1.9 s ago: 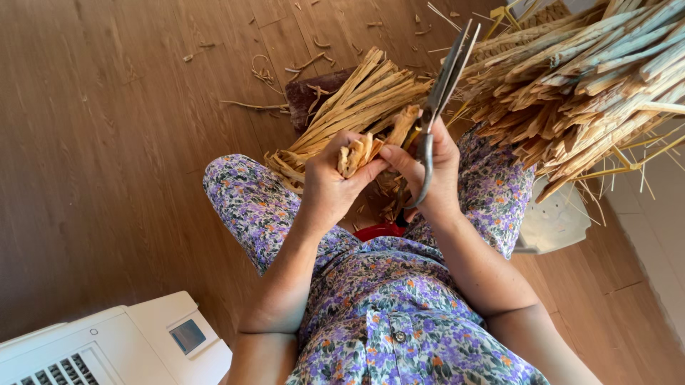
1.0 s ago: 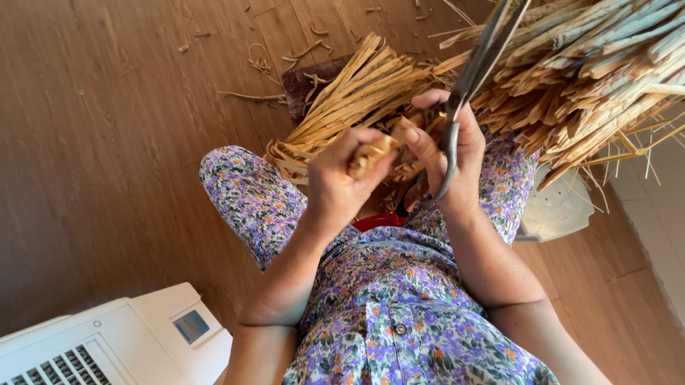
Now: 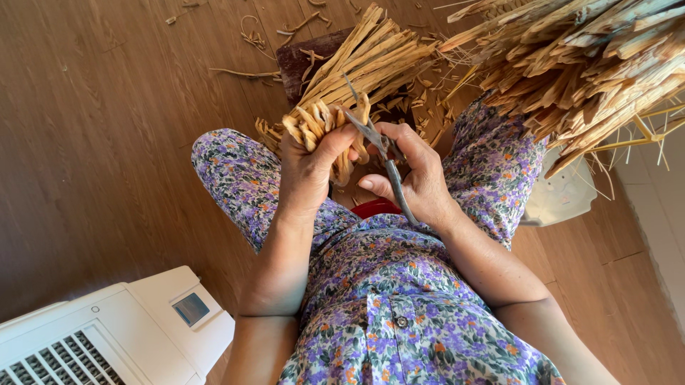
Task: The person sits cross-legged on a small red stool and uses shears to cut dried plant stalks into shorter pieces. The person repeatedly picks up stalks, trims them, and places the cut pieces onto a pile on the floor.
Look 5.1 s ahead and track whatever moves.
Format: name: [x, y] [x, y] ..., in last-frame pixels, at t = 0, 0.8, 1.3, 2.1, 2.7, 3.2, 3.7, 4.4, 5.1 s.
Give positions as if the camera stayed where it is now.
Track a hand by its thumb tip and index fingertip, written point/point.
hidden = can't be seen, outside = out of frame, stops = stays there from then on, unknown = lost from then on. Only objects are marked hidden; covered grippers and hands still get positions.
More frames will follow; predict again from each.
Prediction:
large metal shears: [382, 150] [454, 118] [442, 116] [438, 110] [449, 72] [423, 96] [430, 91] [374, 131] [405, 120]
handful of dried plant stalks: [321, 128] [311, 105] [331, 124] [337, 112] [323, 118] [342, 108] [333, 125] [313, 120] [326, 123]
left hand: [350, 127]/[351, 119] [333, 87]/[338, 81] [380, 96]/[379, 94] [357, 113]/[353, 106] [346, 114]/[342, 104] [369, 106]/[351, 98] [360, 132]/[348, 116] [344, 113]/[340, 108] [347, 109]/[338, 101]
right hand: [359, 185]/[374, 130] [430, 130]/[436, 116] [422, 122]/[430, 115] [406, 128]/[417, 109] [396, 99]/[418, 73] [374, 130]/[394, 87] [374, 124]/[396, 83] [346, 169]/[371, 109] [390, 140]/[385, 129]

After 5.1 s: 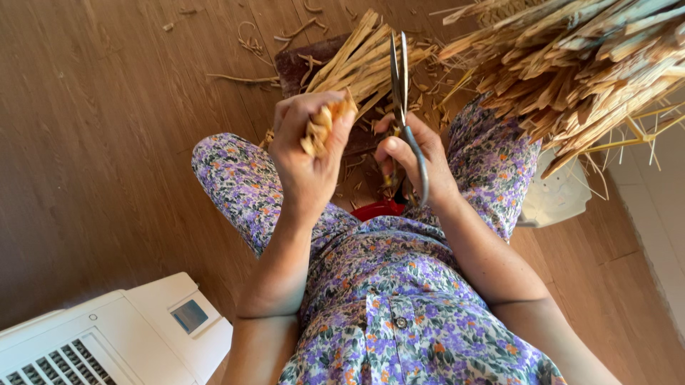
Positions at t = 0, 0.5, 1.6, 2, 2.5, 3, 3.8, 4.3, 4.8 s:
large metal shears: [404, 123] [352, 149] [400, 151] [398, 171] [413, 204] [438, 155] [449, 127] [515, 110] [429, 129]
handful of dried plant stalks: [326, 126] [345, 175] [387, 176] [362, 166] [335, 164] [308, 194] [299, 213] [300, 217] [305, 222]
left hand: [347, 112]/[338, 105] [421, 224]/[430, 208] [354, 162]/[374, 121] [287, 80]/[293, 62] [263, 68]/[277, 47] [280, 116]/[292, 111] [289, 162]/[300, 157] [296, 170]/[311, 167] [309, 177]/[306, 197]
right hand: [389, 143]/[384, 133] [371, 170]/[354, 178] [388, 200]/[375, 140] [396, 218]/[377, 170] [408, 237]/[390, 206] [430, 179]/[424, 154] [444, 160]/[434, 131] [495, 153]/[496, 100] [424, 180]/[435, 117]

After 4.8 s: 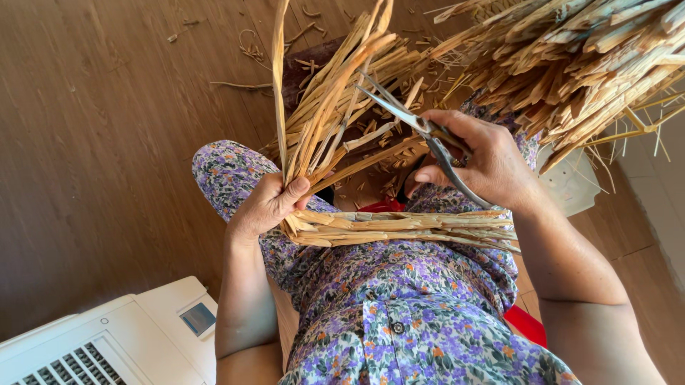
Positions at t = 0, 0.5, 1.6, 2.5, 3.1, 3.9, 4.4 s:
large metal shears: [424, 128] [419, 134] [419, 128] [494, 117] [486, 114] [460, 123] [458, 122]
left hand: [307, 180]/[307, 200] [314, 179]/[311, 200] [334, 181]/[329, 180] [323, 181]/[318, 194] [321, 186]/[318, 193] [325, 185]/[318, 198] [326, 189]/[318, 201]
right hand: [420, 179]/[430, 116] [416, 182]/[422, 124] [418, 166]/[422, 122] [475, 154]/[479, 117] [468, 149]/[470, 110] [447, 159]/[451, 125] [445, 164]/[451, 123]

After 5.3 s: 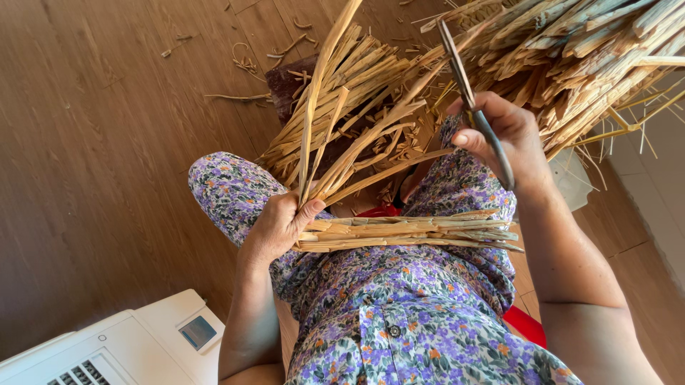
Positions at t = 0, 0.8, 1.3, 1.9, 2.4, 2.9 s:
large metal shears: [472, 107] [456, 62] [480, 129] [419, 150] [436, 135] [390, 140]
handful of dried plant stalks: [312, 232] [317, 233] [296, 236] [300, 237] stops
left hand: [320, 201]/[312, 214] [324, 215]/[324, 207] [263, 202]/[281, 197] [278, 210]/[290, 212] [266, 209]/[287, 202] [274, 210]/[296, 202]
right hand: [455, 138]/[456, 114] [440, 104]/[444, 76] [476, 163]/[462, 139] [416, 178]/[411, 156] [434, 152]/[422, 149] [389, 151]/[384, 155]

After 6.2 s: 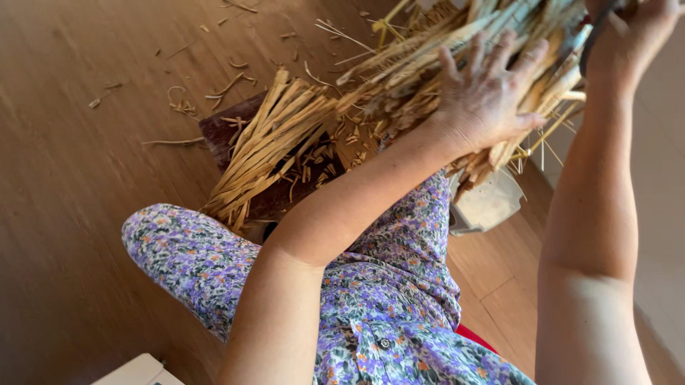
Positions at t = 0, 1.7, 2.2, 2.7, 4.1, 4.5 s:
large metal shears: [599, 21] [388, 164] [382, 168] [372, 174] [353, 180] [344, 176]
single dried plant stalk: hidden hidden hidden hidden [285, 153] [301, 173]
left hand: [540, 124]/[542, 39] [399, 161]/[415, 142] [393, 165]/[410, 146] [382, 169]/[400, 150] [299, 168]/[296, 161] [298, 212]/[298, 212]

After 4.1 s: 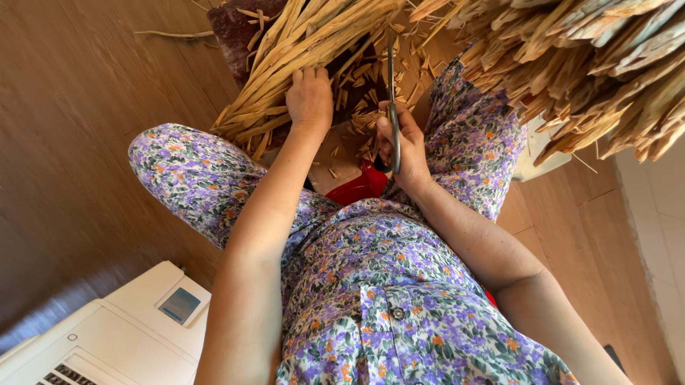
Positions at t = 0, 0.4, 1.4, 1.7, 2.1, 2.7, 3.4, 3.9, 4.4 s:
large metal shears: [393, 109] [385, 104] [409, 126] [443, 135] [417, 119] [359, 160] [395, 123] [393, 93] [385, 93]
single dried plant stalk: [310, 64] [332, 94] [343, 154] [372, 168] [347, 147] [333, 149] [316, 144] [319, 110] [314, 97]
left hand: [325, 85]/[322, 76] [324, 140]/[323, 140] [347, 160]/[344, 149] [373, 177]/[360, 165] [345, 156]/[347, 146] [325, 150]/[325, 140] [300, 122]/[306, 114] [339, 41]/[332, 26] [328, 32]/[319, 19]
right hand: [382, 121]/[381, 106] [366, 126]/[375, 97] [366, 166]/[384, 111] [382, 178]/[405, 120] [371, 169]/[384, 97] [338, 211]/[348, 134] [367, 149]/[369, 125] [372, 97]/[373, 96] [366, 95]/[365, 94]

